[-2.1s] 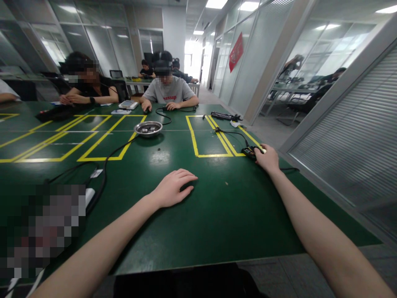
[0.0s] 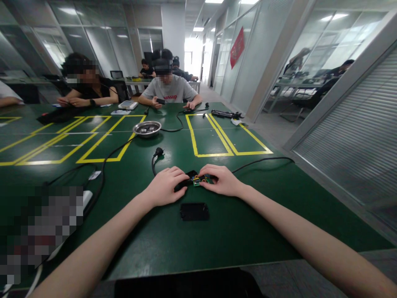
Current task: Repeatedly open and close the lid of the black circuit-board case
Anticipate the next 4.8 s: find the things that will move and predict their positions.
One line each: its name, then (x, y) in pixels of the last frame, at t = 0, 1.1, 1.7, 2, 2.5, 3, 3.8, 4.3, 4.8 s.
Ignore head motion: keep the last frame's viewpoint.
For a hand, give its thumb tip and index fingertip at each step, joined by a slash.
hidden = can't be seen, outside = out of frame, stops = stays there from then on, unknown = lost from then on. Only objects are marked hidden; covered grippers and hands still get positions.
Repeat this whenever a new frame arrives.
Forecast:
green circuit board with black power cord: (200, 180) (194, 190) (190, 189) (188, 188) (187, 186) (187, 199) (191, 196) stops
black plastic case base: (195, 212) (195, 212) (195, 212) (195, 212) (195, 212) (195, 212) (191, 199) stops
left hand: (185, 188)/(190, 183) (187, 198)/(186, 192) (188, 196)/(192, 186) (186, 195)/(189, 186) (180, 177)/(170, 187) (184, 183)/(169, 198) (184, 181)/(175, 195) (186, 182)/(177, 192) (185, 179)/(175, 189)
right hand: (200, 184)/(197, 181) (203, 194)/(197, 183) (200, 189)/(201, 190) (197, 187)/(200, 189) (196, 184)/(198, 186) (197, 194)/(198, 197) (199, 182)/(201, 184) (200, 180)/(204, 181) (198, 179)/(204, 181)

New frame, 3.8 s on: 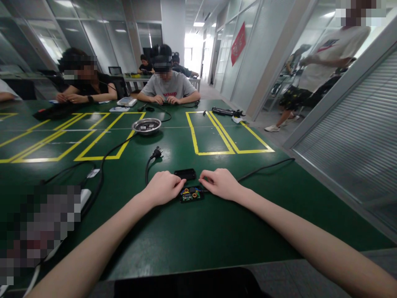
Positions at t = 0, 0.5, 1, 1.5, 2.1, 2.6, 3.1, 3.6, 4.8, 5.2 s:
black plastic case lid: (185, 175) (185, 175) (185, 175) (186, 175) (190, 177) (189, 179) (189, 181) (190, 187) (193, 186) (195, 181)
black plastic case base: (192, 198) (193, 198) (191, 196) (191, 196) (191, 196) (191, 196) (191, 196) (191, 194) (194, 190) (195, 186)
left hand: (184, 180)/(175, 193) (186, 180)/(177, 190) (185, 177)/(175, 187) (180, 175)/(176, 175) (183, 180)/(180, 178) (182, 181)/(179, 179) (183, 177)/(180, 180) (184, 188)/(182, 185) (196, 196)/(180, 190) (197, 192)/(186, 183)
right hand: (199, 180)/(201, 182) (200, 178)/(204, 180) (199, 177)/(205, 179) (196, 176)/(195, 174) (199, 179)/(194, 172) (199, 180)/(194, 173) (198, 178)/(195, 177) (202, 193)/(196, 187) (194, 196)/(190, 180) (195, 190)/(201, 185)

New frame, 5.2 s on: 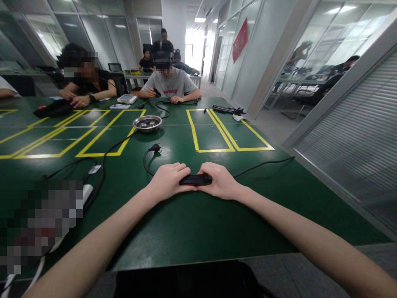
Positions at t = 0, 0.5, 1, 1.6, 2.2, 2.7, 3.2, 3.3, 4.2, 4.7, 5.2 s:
black plastic case lid: (195, 178) (196, 175) (195, 174) (194, 171) (196, 175) (196, 176) (197, 178) (198, 178) (250, 126) (260, 130) (258, 139)
black plastic case base: (195, 183) (196, 180) (195, 179) (194, 177) (196, 180) (196, 181) (196, 183) (197, 183) (247, 130) (259, 134) (256, 142)
left hand: (197, 188)/(186, 180) (194, 182)/(193, 174) (192, 181)/(192, 173) (188, 181)/(197, 163) (192, 184)/(191, 174) (193, 183)/(193, 175) (194, 184)/(195, 176) (194, 183)/(194, 176) (194, 183)/(202, 174) (194, 185)/(201, 177) (194, 186)/(202, 178)
right hand: (195, 186)/(201, 181) (196, 183)/(198, 177) (196, 182)/(191, 173) (198, 172)/(193, 168) (198, 182)/(195, 174) (197, 184)/(193, 176) (198, 185)/(198, 180) (198, 188)/(198, 179) (248, 132)/(254, 132) (257, 136)/(262, 134) (254, 142)/(261, 139)

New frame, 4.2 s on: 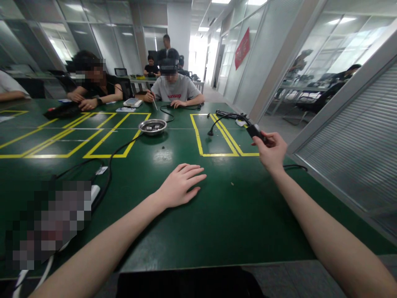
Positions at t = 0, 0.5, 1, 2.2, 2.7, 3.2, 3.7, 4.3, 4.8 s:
green circuit board with black power cord: hidden hidden hidden (264, 150) (249, 160) (229, 174) (202, 193) (205, 179) (203, 180)
black plastic case lid: (254, 132) (265, 135) (262, 144) (257, 150) (242, 158) (222, 169) (192, 185) (194, 173) (191, 170)
black plastic case base: (254, 136) (265, 139) (262, 147) (259, 155) (260, 156) (232, 176) (199, 199) (201, 194) (201, 194)
left hand: (199, 187)/(206, 178) (198, 189)/(206, 181) (198, 189)/(206, 182) (198, 190)/(204, 185) (198, 190)/(204, 185) (199, 191)/(204, 186) (200, 198)/(198, 180) (196, 198)/(195, 180) (197, 194)/(196, 172)
right hand: (253, 137)/(258, 137) (262, 141)/(267, 140) (258, 147)/(265, 144) (266, 147)/(263, 147) unknown

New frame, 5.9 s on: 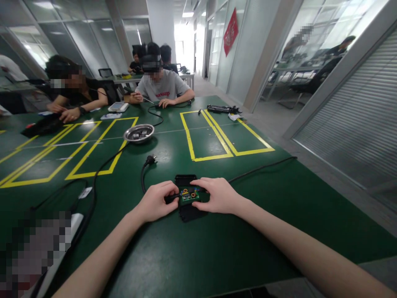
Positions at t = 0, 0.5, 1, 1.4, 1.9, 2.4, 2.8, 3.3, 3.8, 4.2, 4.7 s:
green circuit board with black power cord: (189, 195) (190, 194) (190, 191) (193, 207) (190, 199) stops
black plastic case lid: (185, 180) (185, 180) (185, 180) (185, 180) (185, 180) (185, 180) (185, 180) (185, 180) (188, 184) (188, 187) (190, 189)
black plastic case base: (193, 212) (193, 212) (193, 212) (193, 212) (193, 212) (191, 202) stops
left hand: (175, 198)/(175, 199) (175, 196)/(175, 196) (175, 194)/(174, 196) (174, 211)/(167, 212) (175, 200)/(171, 205) (178, 188)/(171, 200) (178, 188)/(171, 198) (176, 185)/(177, 180) (175, 187)/(177, 188) (178, 192)/(176, 194) (178, 194)/(176, 196)
right hand: (195, 204)/(189, 185) (196, 201)/(191, 184) (201, 181)/(199, 180) (205, 194)/(207, 200) (204, 189)/(208, 195) (203, 188)/(212, 196) (201, 185)/(208, 194) (201, 183)/(200, 180) (199, 186)/(198, 184) (199, 188)/(195, 184) (201, 190)/(195, 187)

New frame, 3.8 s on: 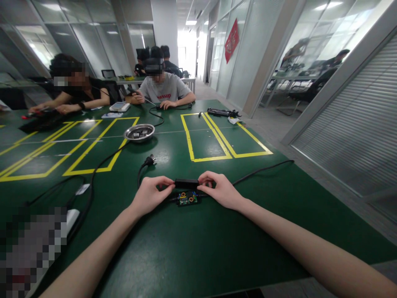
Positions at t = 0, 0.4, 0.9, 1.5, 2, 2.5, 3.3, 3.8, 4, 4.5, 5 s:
black plastic case lid: (186, 184) (186, 186) (188, 189) (189, 195) (188, 194) (189, 195) (190, 195) (187, 191) (188, 193) (186, 193) (191, 196)
left hand: (174, 186)/(175, 187) (176, 192)/(174, 193) (176, 194)/(174, 195) (181, 210)/(174, 200) (183, 204)/(180, 196) (188, 202)/(187, 192) (191, 203)/(190, 194) (186, 195)/(184, 197) (188, 199)/(186, 193) (189, 201)/(186, 191) (190, 202)/(187, 194)
right hand: (197, 187)/(196, 184) (197, 188)/(193, 184) (199, 190)/(193, 187) (203, 196)/(201, 196) (195, 202)/(189, 192) (192, 201)/(189, 192) (192, 204)/(190, 193) (199, 199)/(188, 193) (198, 196)/(189, 192) (194, 200)/(189, 189) (194, 212)/(185, 191)

